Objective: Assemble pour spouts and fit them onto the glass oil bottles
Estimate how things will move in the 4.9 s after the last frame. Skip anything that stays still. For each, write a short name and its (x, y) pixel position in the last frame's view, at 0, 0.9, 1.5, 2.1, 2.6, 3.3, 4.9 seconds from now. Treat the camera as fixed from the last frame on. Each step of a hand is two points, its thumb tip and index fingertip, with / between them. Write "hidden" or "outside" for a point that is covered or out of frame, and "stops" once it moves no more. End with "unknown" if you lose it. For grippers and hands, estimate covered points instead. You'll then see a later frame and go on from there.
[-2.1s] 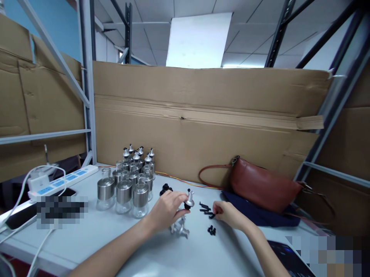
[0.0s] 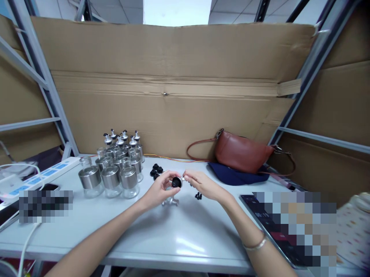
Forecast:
silver pour spout: (180, 181) (182, 183) (166, 169) (166, 168) (168, 169) (178, 181) (178, 186)
black ribbed stopper: (176, 183) (178, 185) (162, 173) (163, 172) (165, 174) (174, 185) (173, 188)
left hand: (181, 188)/(180, 179) (182, 189)/(181, 182) (169, 172)/(165, 170) (169, 173)/(164, 170) (170, 175)/(166, 170) (178, 190)/(175, 178) (166, 204)/(172, 195)
right hand: (184, 176)/(189, 184) (184, 171)/(192, 181) (206, 178)/(202, 181) (204, 188)/(201, 189) (201, 186)/(200, 194) (188, 174)/(185, 177) (181, 185)/(179, 188)

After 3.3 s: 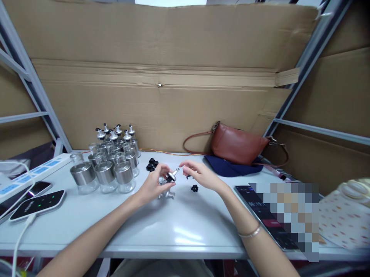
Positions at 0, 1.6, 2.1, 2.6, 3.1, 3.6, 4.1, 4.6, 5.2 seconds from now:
silver pour spout: (173, 175) (172, 176) (173, 171) (172, 170) (171, 170) (175, 163) (173, 160) (173, 162) (180, 158)
black ribbed stopper: (169, 178) (170, 184) (170, 179) (169, 178) (169, 177) (174, 170) (171, 167) (171, 168) (171, 160)
left hand: (174, 183)/(170, 172) (161, 197)/(167, 189) unknown
right hand: (183, 168)/(180, 170) (176, 179)/(174, 181) (179, 178)/(174, 175) (178, 177)/(172, 172) (174, 173)/(173, 174) (174, 160)/(176, 170) (177, 167)/(174, 165) (179, 172)/(171, 165) (184, 157)/(183, 164)

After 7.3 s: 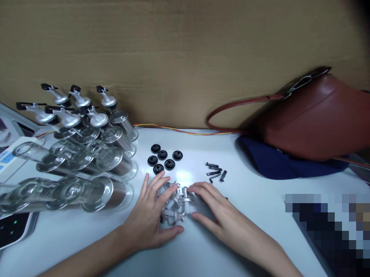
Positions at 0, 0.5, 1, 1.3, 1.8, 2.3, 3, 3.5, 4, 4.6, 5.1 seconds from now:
silver pour spout: (186, 200) (186, 201) (186, 201) (186, 201) (186, 206) (191, 200) (198, 202) (196, 202) stops
small black spout cap: hidden hidden hidden hidden hidden hidden hidden hidden (229, 194) (225, 193) (227, 186)
left hand: (177, 221)/(177, 187) (176, 221)/(179, 189) (175, 218)/(177, 188) (161, 220)/(172, 211) (165, 219)/(176, 214) (168, 210)/(174, 205) (194, 215)/(196, 200) (189, 209)/(194, 201) (184, 209)/(194, 203) stops
right hand: (195, 213)/(187, 194) (200, 204)/(191, 185) (224, 180)/(214, 169) (203, 201)/(194, 193) (190, 217)/(183, 200) (199, 211)/(192, 205) (202, 215)/(201, 205) (202, 212)/(201, 208) (233, 193)/(229, 198) (231, 193)/(225, 198) (232, 186)/(225, 188)

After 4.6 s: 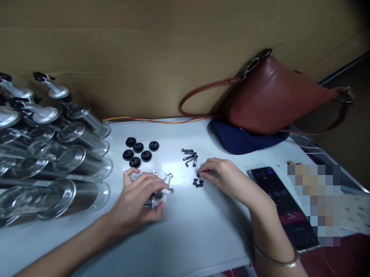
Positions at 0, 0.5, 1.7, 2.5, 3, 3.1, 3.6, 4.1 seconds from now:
silver pour spout: (167, 189) (168, 189) (174, 200) (178, 188) (179, 202) (179, 205) (169, 211) (171, 220)
small black spout cap: (198, 174) (199, 167) (181, 187) hidden hidden hidden hidden hidden
left hand: (161, 194)/(167, 188) (161, 195)/(167, 189) (164, 205)/(176, 203) unknown
right hand: (203, 173)/(198, 178) (203, 167)/(198, 169) (183, 192)/(179, 189) (186, 191)/(179, 180) unknown

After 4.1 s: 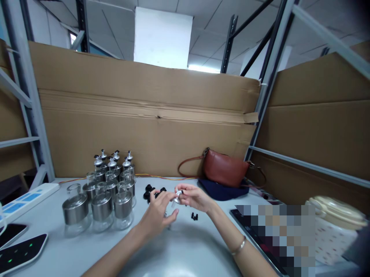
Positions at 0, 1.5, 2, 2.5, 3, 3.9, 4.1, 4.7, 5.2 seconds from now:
silver pour spout: (178, 196) (178, 198) (184, 192) hidden hidden hidden hidden hidden hidden
black ribbed stopper: (159, 196) (159, 196) (159, 196) (159, 196) (159, 192) (171, 208) stops
left hand: (173, 208)/(178, 199) outside/(232, 239) outside (210, 242)/(218, 230) (201, 230)/(203, 228) (218, 257)/(224, 252) (204, 255)/(221, 250) (199, 260)/(212, 253) (196, 264)/(207, 240)
right hand: (183, 193)/(178, 192) (177, 190)/(180, 195) (180, 189)/(184, 191) (174, 193)/(166, 193) (162, 194)/(160, 191) (172, 201)/(172, 209) (176, 198)/(175, 209) (172, 201)/(177, 212) (173, 200)/(179, 210)

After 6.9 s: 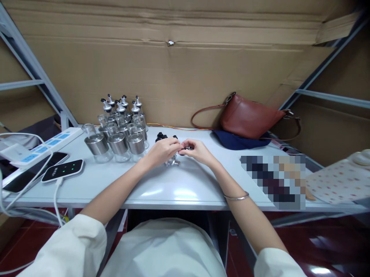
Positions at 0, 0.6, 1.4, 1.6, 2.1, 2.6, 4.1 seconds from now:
silver pour spout: (187, 148) (189, 150) (190, 142) (188, 143) (187, 142) (186, 142) (182, 142)
black ribbed stopper: (183, 148) (185, 149) (183, 147) (182, 145) (182, 143) (181, 144) (180, 136)
left hand: (180, 149)/(182, 150) (180, 147)/(179, 150) (180, 146)/(179, 148) (178, 145)/(178, 146) (178, 144)/(177, 146) (176, 144)/(178, 146) (180, 143)/(179, 137)
right hand: (178, 152)/(181, 150) (184, 143)/(183, 152) (193, 132)/(194, 138) (190, 135)/(193, 138) (188, 138)/(193, 138) (188, 140)/(192, 140) (184, 143)/(184, 136)

